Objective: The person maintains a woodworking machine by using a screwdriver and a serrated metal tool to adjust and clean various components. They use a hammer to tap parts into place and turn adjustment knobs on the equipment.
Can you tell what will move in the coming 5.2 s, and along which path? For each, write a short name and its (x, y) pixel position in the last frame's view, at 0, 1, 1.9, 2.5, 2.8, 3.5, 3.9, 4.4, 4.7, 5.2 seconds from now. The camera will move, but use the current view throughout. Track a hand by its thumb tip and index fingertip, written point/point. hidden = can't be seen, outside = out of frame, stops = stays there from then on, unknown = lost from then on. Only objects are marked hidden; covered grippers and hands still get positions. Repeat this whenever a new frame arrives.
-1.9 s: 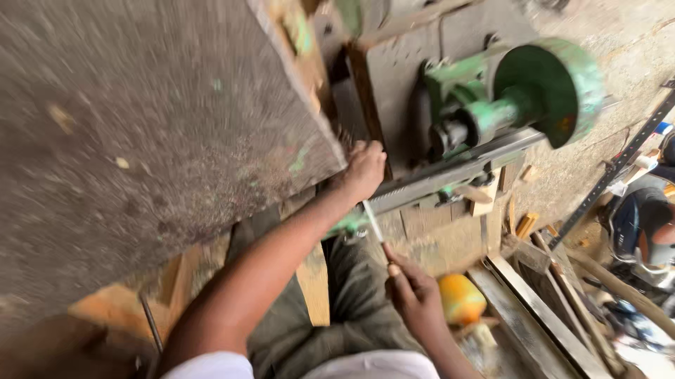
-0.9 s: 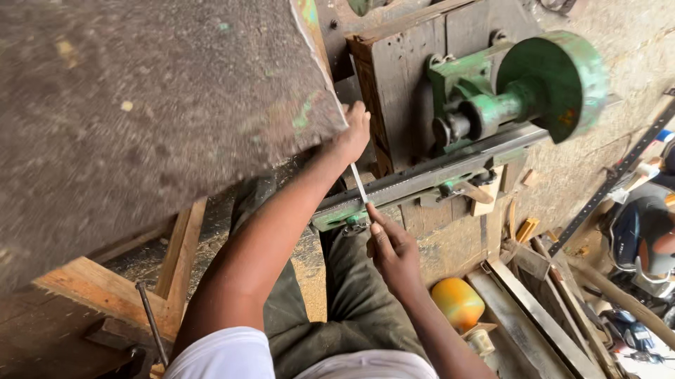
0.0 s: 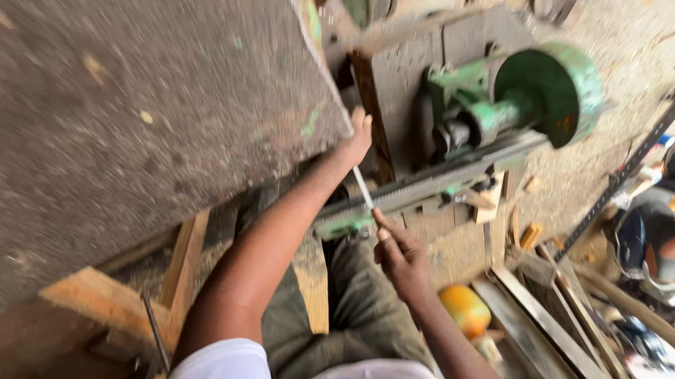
metal file with yellow handle: (365, 192) (361, 192) (371, 234) (359, 202) (366, 215) (361, 220) (361, 214) (352, 187) (356, 209) (354, 212)
left hand: (365, 123)/(359, 115) (369, 142)/(365, 149) (374, 154)/(367, 157) (368, 137)/(361, 131) (368, 142)/(362, 129) (366, 146)/(359, 146) (365, 147)/(358, 149) (364, 138)/(355, 120) (364, 140)/(357, 120) (359, 143)/(354, 140)
right hand: (380, 235)/(376, 214) (378, 245)/(372, 224) (383, 271)/(378, 248) (375, 259)/(370, 239) (379, 257)/(374, 237) (371, 253)/(366, 232) (372, 254)/(366, 232) (368, 239)/(364, 217) (374, 258)/(370, 237) (367, 259)/(364, 236)

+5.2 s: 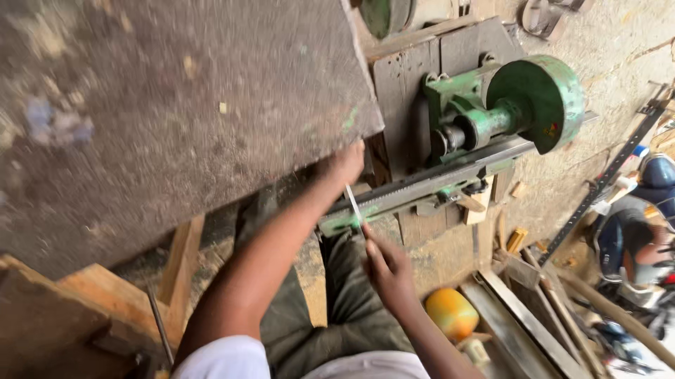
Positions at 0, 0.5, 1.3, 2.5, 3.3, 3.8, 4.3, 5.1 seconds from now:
metal file with yellow handle: (354, 206) (351, 212) (372, 256) hidden hidden hidden hidden hidden
metal clamp knob: (355, 232) (355, 232) (355, 232) (355, 232) (355, 232) (355, 232) (355, 232) (371, 230)
metal clamp knob: (448, 198) (448, 198) (448, 198) (448, 198) (448, 198) (448, 198) (455, 197) (467, 195)
left hand: (359, 140)/(353, 138) (341, 132)/(338, 137) unknown
right hand: (369, 248)/(365, 228) (373, 259)/(369, 232) (407, 312)/(397, 280) unknown

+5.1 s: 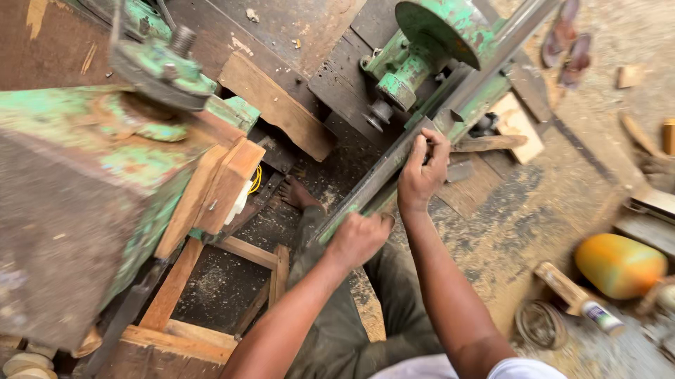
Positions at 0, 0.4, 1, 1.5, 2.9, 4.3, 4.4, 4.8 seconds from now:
thin serrated saw blade: (364, 186) (364, 186) (364, 186) (362, 192) (316, 263) outside outside outside
metal clamp knob: (367, 224) (362, 222) (354, 225) (356, 230) (403, 181) (447, 157) stops
metal clamp knob: (432, 151) (426, 160) (417, 163) (424, 165) (509, 75) stops
left hand: (378, 227)/(379, 225) (382, 208)/(378, 204) (367, 210)/(360, 208) (313, 239)/(308, 231) (283, 303)/(287, 302) outside outside outside
right hand: (422, 137)/(424, 131) (421, 143)/(418, 141) (393, 158)/(395, 168) (401, 176)/(411, 151) (399, 179)/(401, 173) outside outside outside

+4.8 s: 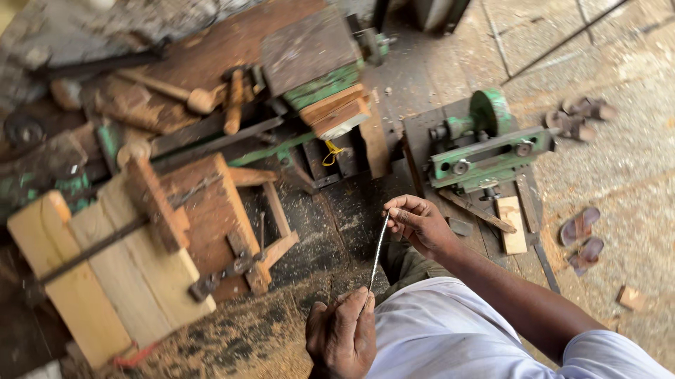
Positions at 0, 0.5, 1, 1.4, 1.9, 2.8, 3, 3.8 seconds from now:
thin serrated saw blade: (379, 251) outside outside outside outside outside outside outside
left hand: (368, 303)/(359, 288) outside outside outside outside outside outside outside
right hand: (395, 211)/(388, 208) (315, 335)/(308, 334) outside outside outside outside outside outside

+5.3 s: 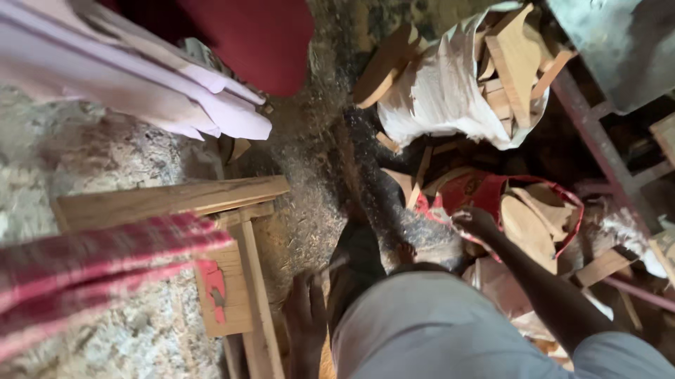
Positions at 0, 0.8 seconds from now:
thin serrated saw blade: (333, 265) outside
left hand: (315, 280)/(316, 272) outside
right hand: (451, 224)/(449, 223) (406, 74)/(411, 77)

